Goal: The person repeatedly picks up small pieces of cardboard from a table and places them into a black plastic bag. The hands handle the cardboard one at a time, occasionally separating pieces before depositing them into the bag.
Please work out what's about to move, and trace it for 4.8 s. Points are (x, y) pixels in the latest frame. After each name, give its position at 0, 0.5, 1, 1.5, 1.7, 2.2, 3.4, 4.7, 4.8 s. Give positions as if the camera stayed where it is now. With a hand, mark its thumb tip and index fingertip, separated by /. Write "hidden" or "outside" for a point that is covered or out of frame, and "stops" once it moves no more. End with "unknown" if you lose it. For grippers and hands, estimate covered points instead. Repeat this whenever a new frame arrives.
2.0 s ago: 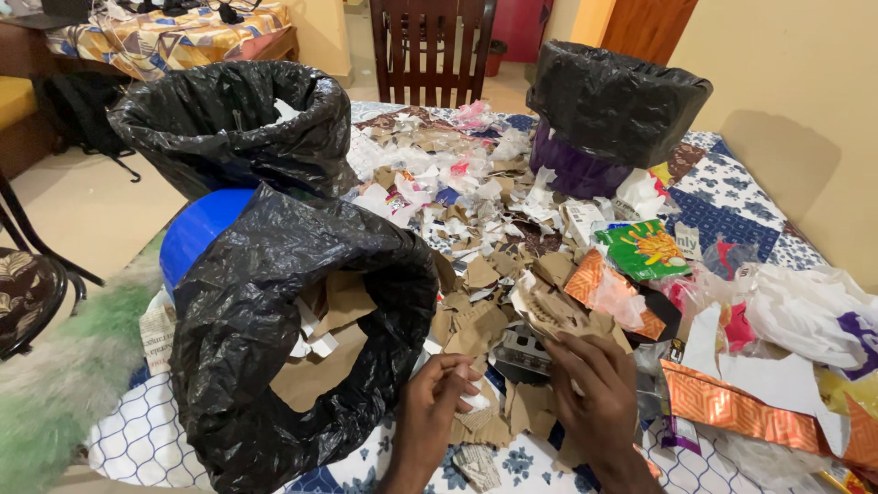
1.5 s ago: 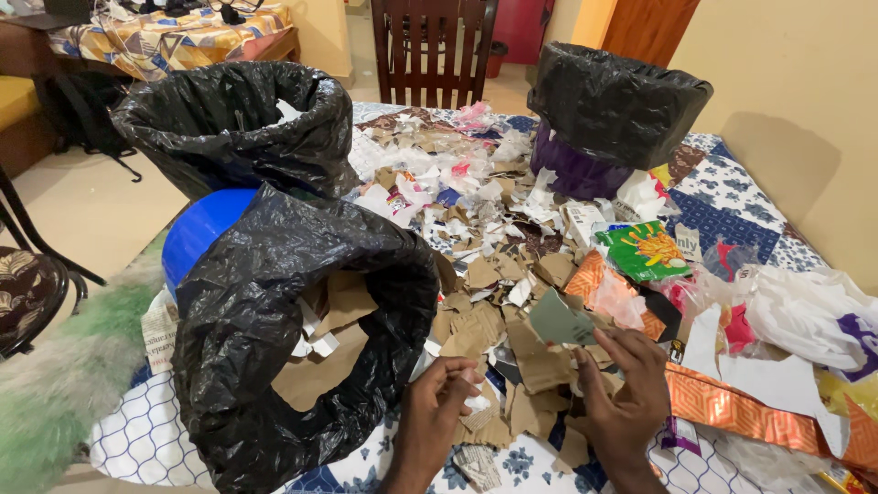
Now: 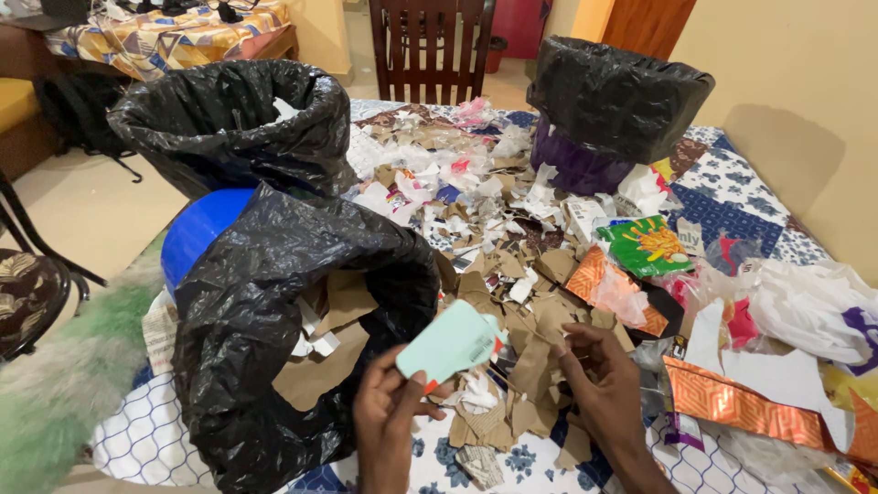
mint green card piece: (450, 343) (325, 306) hidden hidden hidden hidden hidden hidden hidden
creased brown cardboard piece: (538, 360) (537, 359) (538, 357) (537, 356) (541, 353) (543, 354) (336, 326) (349, 325) (349, 325)
left hand: (416, 374)/(407, 354) (347, 365)/(318, 340) (309, 321)/(314, 303) (318, 355)/(314, 329) (377, 364)/(382, 348) (515, 373)/(489, 335) (333, 360)/(297, 337) (363, 361)/(270, 359) (372, 360)/(274, 356)
right hand: (560, 354)/(567, 331) (555, 356)/(562, 335) (553, 356)/(558, 333) (557, 357)/(562, 330) (568, 355)/(571, 325) (580, 358)/(580, 345) (582, 354)/(569, 337) (529, 372)/(552, 333) (532, 373)/(552, 339)

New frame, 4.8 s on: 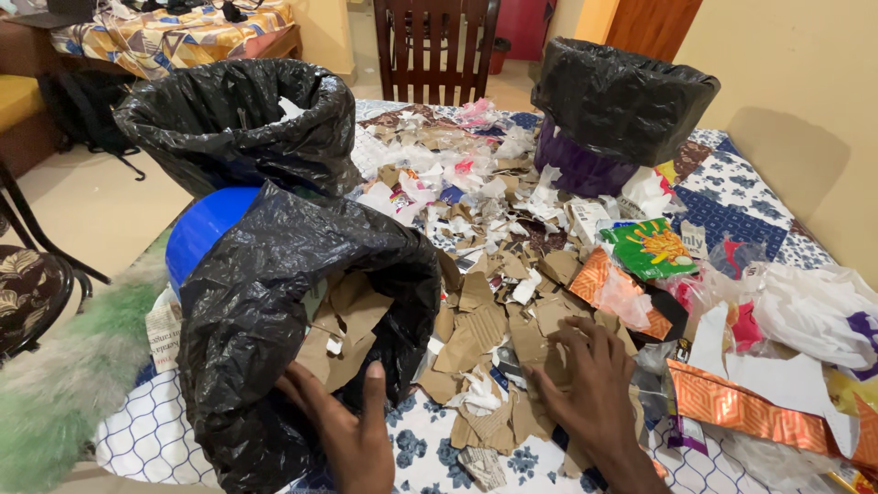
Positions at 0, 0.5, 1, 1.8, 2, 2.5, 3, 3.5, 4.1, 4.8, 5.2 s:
flat brown cardboard piece: (538, 346) (535, 353) (511, 374) (342, 310) (355, 306) stops
black and white printed cardboard piece: hidden hidden hidden (523, 354) (523, 354) (529, 352) (533, 347) (535, 343) (545, 351) (562, 312) (525, 341)
left hand: (373, 359)/(276, 354) (469, 384)/(465, 357) (485, 386)/(484, 365) (348, 359)/(326, 332) (315, 335)/(313, 320) (317, 335)/(317, 318) (360, 353)/(369, 343) (501, 387)/(501, 369) (509, 397)/(505, 369) (506, 386)/(496, 349) (507, 377)/(473, 324)
right hand: (533, 373)/(553, 339) (556, 361)/(564, 348) (538, 383)/(541, 364) (554, 361)/(562, 338) (552, 362)/(557, 344) (520, 375)/(542, 332) (525, 371)/(552, 330) (516, 377)/(579, 325) (556, 353)/(581, 330) (591, 355)/(608, 352) (563, 367)/(577, 354)

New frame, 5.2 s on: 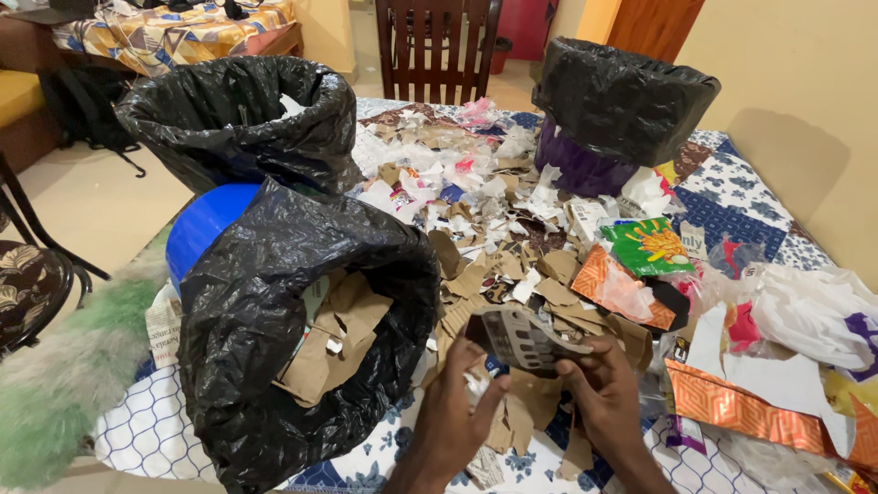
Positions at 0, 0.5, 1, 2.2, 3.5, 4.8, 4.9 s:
black and white printed cardboard piece: (525, 340) (483, 339) (359, 325) (325, 289) stops
ribbed brown cardboard piece: (462, 316) (462, 316) (462, 316) (462, 316) (470, 325) (506, 358) (501, 358)
left hand: (508, 376)/(475, 322) (450, 362)/(453, 359) (342, 347)/(322, 336) (310, 354)/(307, 334) (467, 387)/(465, 378) (485, 375)/(486, 373) (480, 379)/(481, 376)
right hand: (564, 366)/(577, 353) (555, 357)/(560, 332) (550, 358)/(555, 333) (548, 358)/(552, 336) (504, 331)/(512, 309) (543, 362)/(541, 359) (547, 356)/(543, 352)

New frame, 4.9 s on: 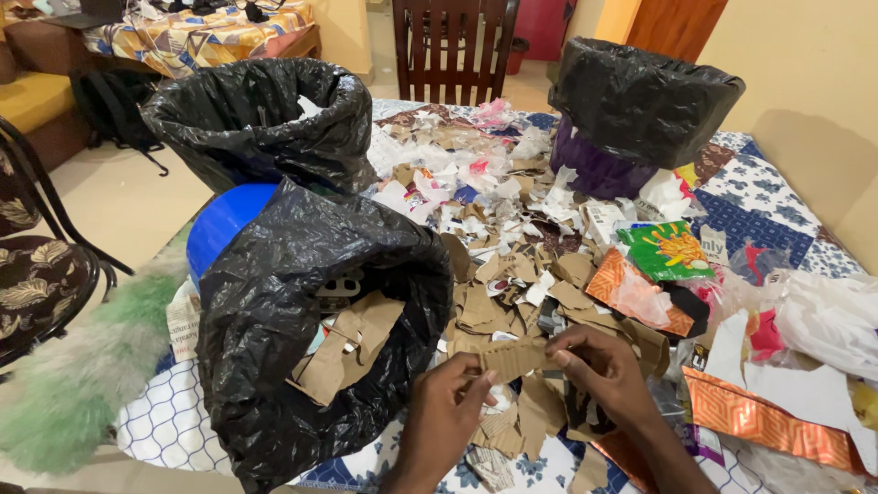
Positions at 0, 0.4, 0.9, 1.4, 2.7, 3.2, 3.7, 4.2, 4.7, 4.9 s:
ribbed brown cardboard piece: (514, 360) (377, 311) hidden hidden hidden hidden hidden hidden hidden hidden
small white and blue card piece: hidden (511, 352) (511, 352) (509, 351) (509, 365) (433, 364) hidden hidden hidden hidden
left hand: (491, 379)/(493, 376) (380, 352)/(377, 334) (297, 324)/(307, 292) (327, 325)/(340, 303) (494, 383)/(497, 375) (412, 361)/(420, 365) (323, 308)/(325, 286) (329, 306)/(338, 290) (455, 365)/(458, 349) (484, 383)/(480, 358)
right hand: (560, 357)/(556, 354) (550, 355)/(549, 348) (538, 358)/(539, 345) (521, 390)/(521, 380) (540, 375)/(538, 361) (543, 362)/(543, 345) stops

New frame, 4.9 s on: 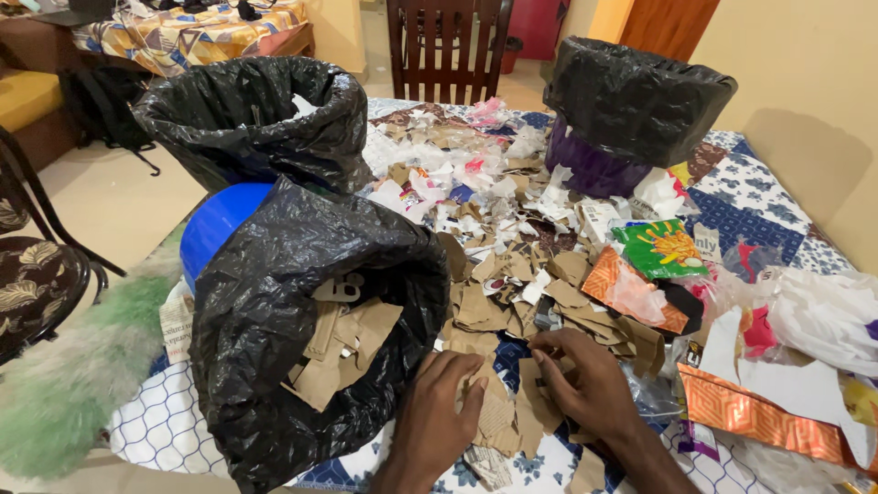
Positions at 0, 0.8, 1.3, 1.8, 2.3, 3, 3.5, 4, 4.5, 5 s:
small brown cardboard scrap: (494, 392) (499, 387) (502, 377) (428, 354) hidden hidden hidden hidden hidden hidden
long torn brown cardboard piece: (536, 401) (536, 401) (536, 401) (536, 401) (536, 401) (536, 401) (536, 401) (544, 390) (520, 358) (510, 370)
left hand: (481, 383)/(477, 359) (479, 379)/(474, 370) (484, 382)/(480, 373) (441, 372)/(447, 366) (327, 318)/(332, 290) (335, 306)/(351, 290) (470, 368)/(475, 362) (536, 419)/(529, 400) (482, 381)/(490, 369) (478, 375)/(472, 367)
right hand: (539, 359)/(536, 343) (530, 374)/(532, 345) (526, 387)/(528, 363) (546, 371)/(546, 338) (543, 377)/(543, 337) (543, 359)/(542, 334) (547, 355)/(544, 331) (549, 351)/(546, 325) (541, 357)/(546, 320) (529, 381)/(529, 358)

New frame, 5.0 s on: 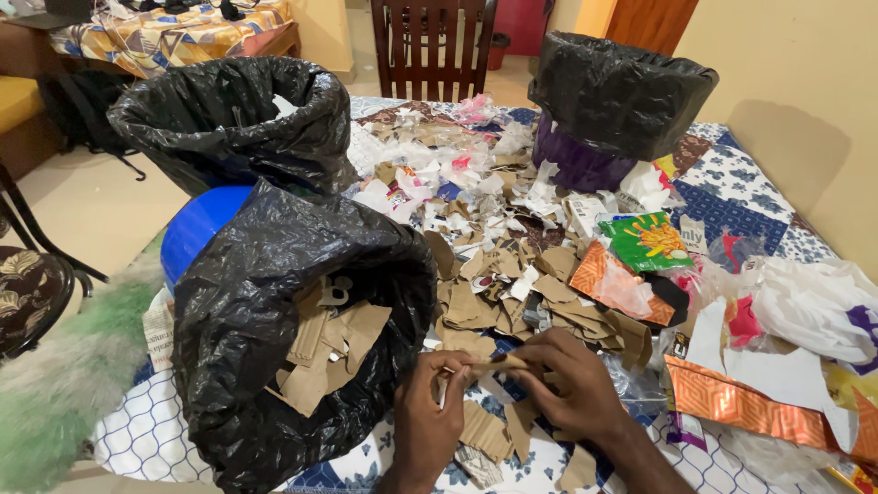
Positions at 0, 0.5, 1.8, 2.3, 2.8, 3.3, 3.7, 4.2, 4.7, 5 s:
long torn brown cardboard piece: (494, 366) (496, 348) hidden hidden hidden hidden hidden hidden hidden hidden
wide torn brown cardboard piece: (465, 344) (465, 344) (465, 344) (465, 344) (465, 344) (465, 344) (473, 360) (467, 361) (491, 353) (497, 365)
left hand: (466, 372)/(460, 365) (507, 404)/(503, 359) (281, 310)/(300, 289) (320, 305)/(325, 285) (452, 375)/(451, 350) (464, 386)/(455, 353) (462, 386)/(457, 353) (468, 391)/(459, 354) (473, 385)/(470, 365) (481, 394)/(469, 382)
right hand: (517, 377)/(517, 354) (533, 366)/(519, 352) (524, 363)/(522, 340) (523, 363)/(522, 344) (519, 362)/(519, 340) (494, 387)/(494, 338) (489, 384)/(490, 334) (488, 390)/(479, 367) (518, 371)/(514, 355) (514, 364)/(521, 328)

